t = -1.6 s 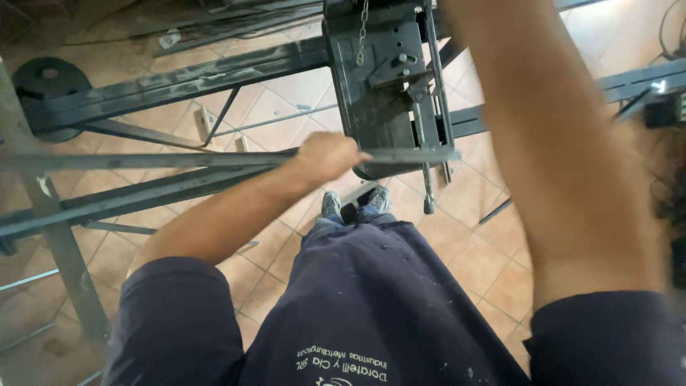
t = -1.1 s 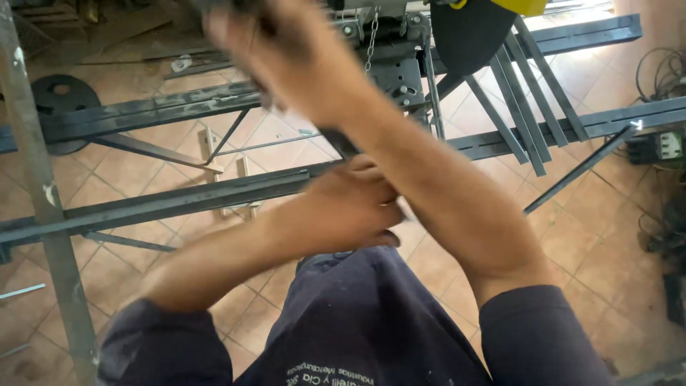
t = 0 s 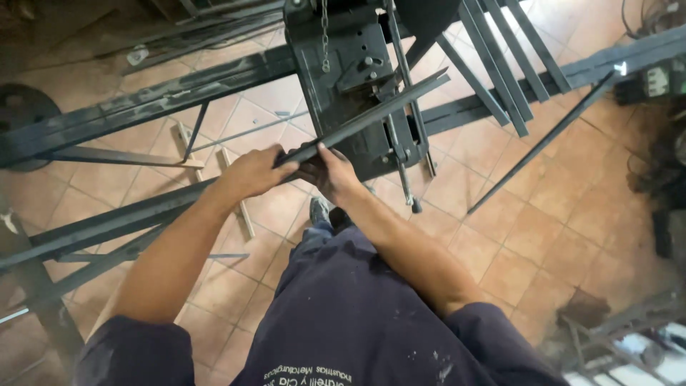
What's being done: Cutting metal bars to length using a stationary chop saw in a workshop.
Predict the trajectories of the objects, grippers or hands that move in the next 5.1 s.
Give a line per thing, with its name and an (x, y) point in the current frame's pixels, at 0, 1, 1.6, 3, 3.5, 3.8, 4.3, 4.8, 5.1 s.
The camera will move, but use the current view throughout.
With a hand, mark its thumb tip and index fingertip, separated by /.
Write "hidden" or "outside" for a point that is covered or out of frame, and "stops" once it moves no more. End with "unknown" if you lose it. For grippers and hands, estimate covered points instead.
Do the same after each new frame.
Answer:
dark steel angle bar: (230, 193) (220, 148) (234, 144) (218, 149) (225, 151) (231, 149) (221, 150) stops
chop saw head with yellow guard: (427, 11) (427, 11) (427, 11) hidden hidden hidden (384, 102) stops
left hand: (295, 168)/(280, 162) (280, 124)/(258, 148) (321, 128)/(306, 118) (322, 113)/(308, 122) stops
right hand: (318, 146)/(323, 148) (319, 134)/(320, 116) (330, 120)/(329, 117) unknown

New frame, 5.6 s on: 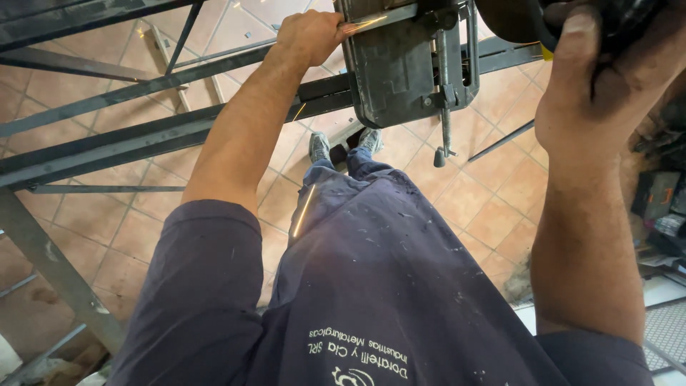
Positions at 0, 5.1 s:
dark steel angle bar: (225, 64) (216, 80)
left hand: (352, 26)/(335, 33) (330, 60)/(303, 51)

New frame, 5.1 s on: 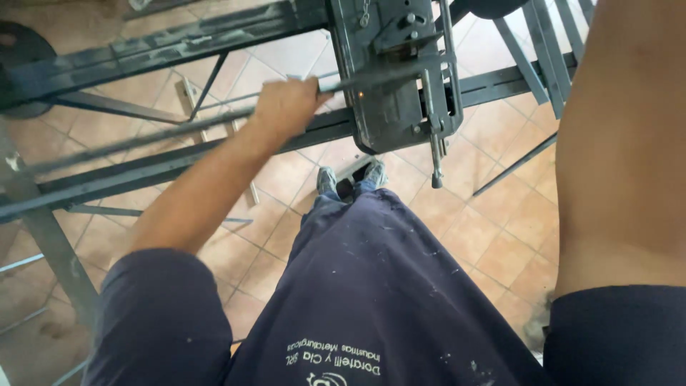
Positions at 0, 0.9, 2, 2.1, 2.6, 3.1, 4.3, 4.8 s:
dark steel angle bar: (236, 115) (379, 161) (465, 161) (464, 161) (480, 173) (481, 176) (647, 142) (599, 208)
left hand: (332, 98)/(310, 92) (369, 179)/(356, 159) (467, 84)/(464, 98) (467, 81)/(467, 95) (473, 73)/(471, 86) (473, 73)/(470, 83) (527, 35)/(525, 43) (547, 105)/(536, 105)

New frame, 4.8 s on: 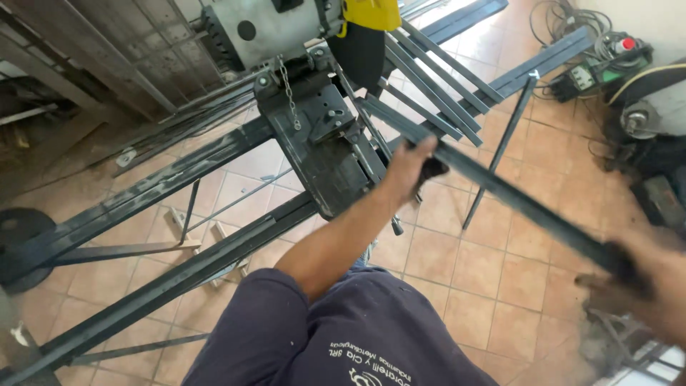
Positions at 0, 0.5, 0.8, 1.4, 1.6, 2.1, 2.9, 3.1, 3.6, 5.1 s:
dark steel angle bar: (514, 198) (565, 269) (517, 228) (403, 204) (406, 193) (416, 186) (424, 183) (425, 184) (432, 202) (524, 218)
left hand: (434, 137)/(434, 140) (543, 278)/(543, 235) (520, 228)/(488, 217) (367, 173)/(363, 172) (375, 145)/(375, 140) (386, 125)/(376, 118) (388, 121)/(387, 119) (386, 119)/(387, 119) (396, 149)/(407, 144) (438, 151)/(446, 157)
right hand: (576, 280)/(600, 254) (598, 293)/(611, 286) (586, 310)/(589, 316) (453, 293)/(461, 295) (446, 290)/(451, 289) (450, 283)/(458, 290) (459, 274)/(465, 279) (459, 270)/(466, 273) (456, 282)/(475, 287) unknown

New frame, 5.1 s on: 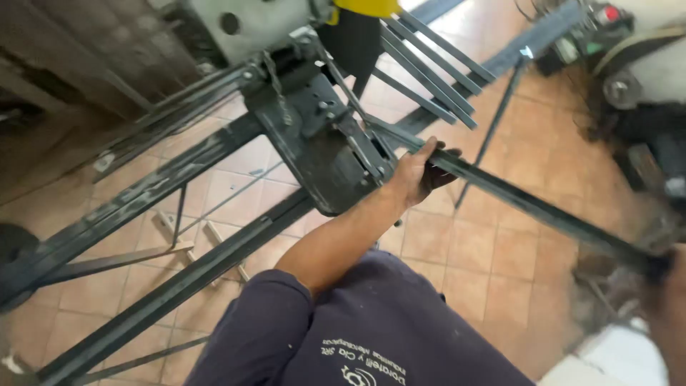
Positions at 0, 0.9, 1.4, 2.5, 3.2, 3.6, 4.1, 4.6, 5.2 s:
dark steel angle bar: (525, 202) (560, 148) (527, 157) (464, 121) (475, 126) (484, 131) stops
long dark steel angle bar: (152, 318) (152, 318) (152, 318) (152, 318) (152, 318) (119, 345) (200, 247) (223, 189) (208, 209)
left hand: (436, 138)/(445, 144) (528, 151)/(518, 145) (529, 167)/(525, 167) (500, 168)/(492, 170) (259, 251)/(248, 251) (216, 272)/(199, 256) (272, 190)/(256, 184) (291, 165)/(279, 162) (303, 156)/(285, 172)

